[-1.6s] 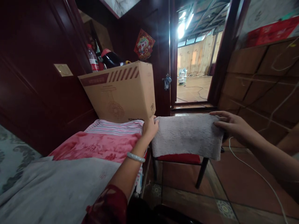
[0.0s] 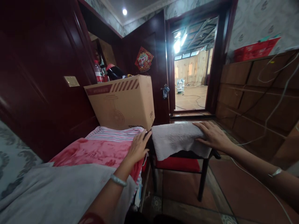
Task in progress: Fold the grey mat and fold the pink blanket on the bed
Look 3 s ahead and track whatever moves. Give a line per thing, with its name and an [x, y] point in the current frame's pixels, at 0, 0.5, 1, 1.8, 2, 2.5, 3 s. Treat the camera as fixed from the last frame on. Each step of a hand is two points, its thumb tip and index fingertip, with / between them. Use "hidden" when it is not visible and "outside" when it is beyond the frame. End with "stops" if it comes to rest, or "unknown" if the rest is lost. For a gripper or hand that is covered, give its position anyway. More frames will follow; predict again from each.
small folded grey cloth: [180, 138] [185, 146] [185, 146] hidden hidden hidden hidden
large grey plush mat: [56, 196] [56, 196] [56, 196] [56, 196] [56, 196] [56, 196] outside
left hand: [147, 149]/[151, 132] outside/[51, 216] unknown
right hand: [195, 137]/[192, 122] [172, 146]/[166, 133] outside outside outside outside outside

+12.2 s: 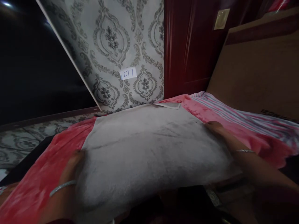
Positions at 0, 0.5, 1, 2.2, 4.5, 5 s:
large grey plush mat: [147, 144] [146, 143] [145, 141] [143, 139] [145, 143] [148, 141]
right hand: [203, 124]/[205, 127] [199, 119]/[199, 122] [195, 116]/[193, 115] [174, 101]/[175, 97] [203, 117]/[199, 114] [202, 124]/[200, 124]

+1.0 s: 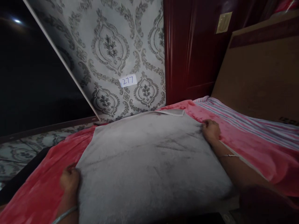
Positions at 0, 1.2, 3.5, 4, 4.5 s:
large grey plush mat: [147, 154] [145, 151] [148, 157] [151, 155] [153, 155]
left hand: [73, 168]/[73, 166] [73, 167]/[74, 168] [75, 161]/[78, 165] [79, 170]/[82, 168] [79, 171]/[82, 168]
right hand: [202, 125]/[200, 123] [178, 107]/[179, 103] [212, 126]/[207, 123] [211, 133]/[209, 134] [214, 134]/[211, 129]

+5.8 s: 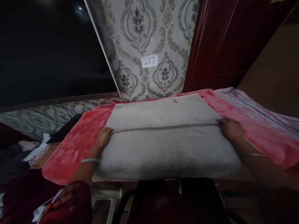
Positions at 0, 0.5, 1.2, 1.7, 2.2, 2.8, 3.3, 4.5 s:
left hand: [111, 133]/[113, 132] [103, 134]/[105, 133] [119, 132]/[121, 130] [123, 132]/[125, 130] [122, 131]/[125, 130] [132, 125]/[135, 123] [124, 112]/[123, 109] [117, 104]/[114, 105]
right hand: [221, 123]/[216, 122] [227, 123]/[223, 121] [207, 122]/[202, 120] [202, 124]/[199, 122] [203, 124]/[199, 123] [184, 123]/[180, 118] [190, 107]/[189, 104] [197, 95]/[199, 97]

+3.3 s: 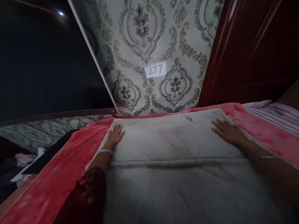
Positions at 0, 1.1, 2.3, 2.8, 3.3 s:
large grey plush mat: [171, 165] [169, 155] [172, 165] [170, 156] [170, 154]
left hand: [124, 131]/[124, 126] [116, 119]/[114, 120] [118, 119]/[115, 120] [117, 118]/[115, 120] [166, 132]/[169, 124]
right hand: [212, 128]/[209, 122] [219, 109]/[222, 112] unknown

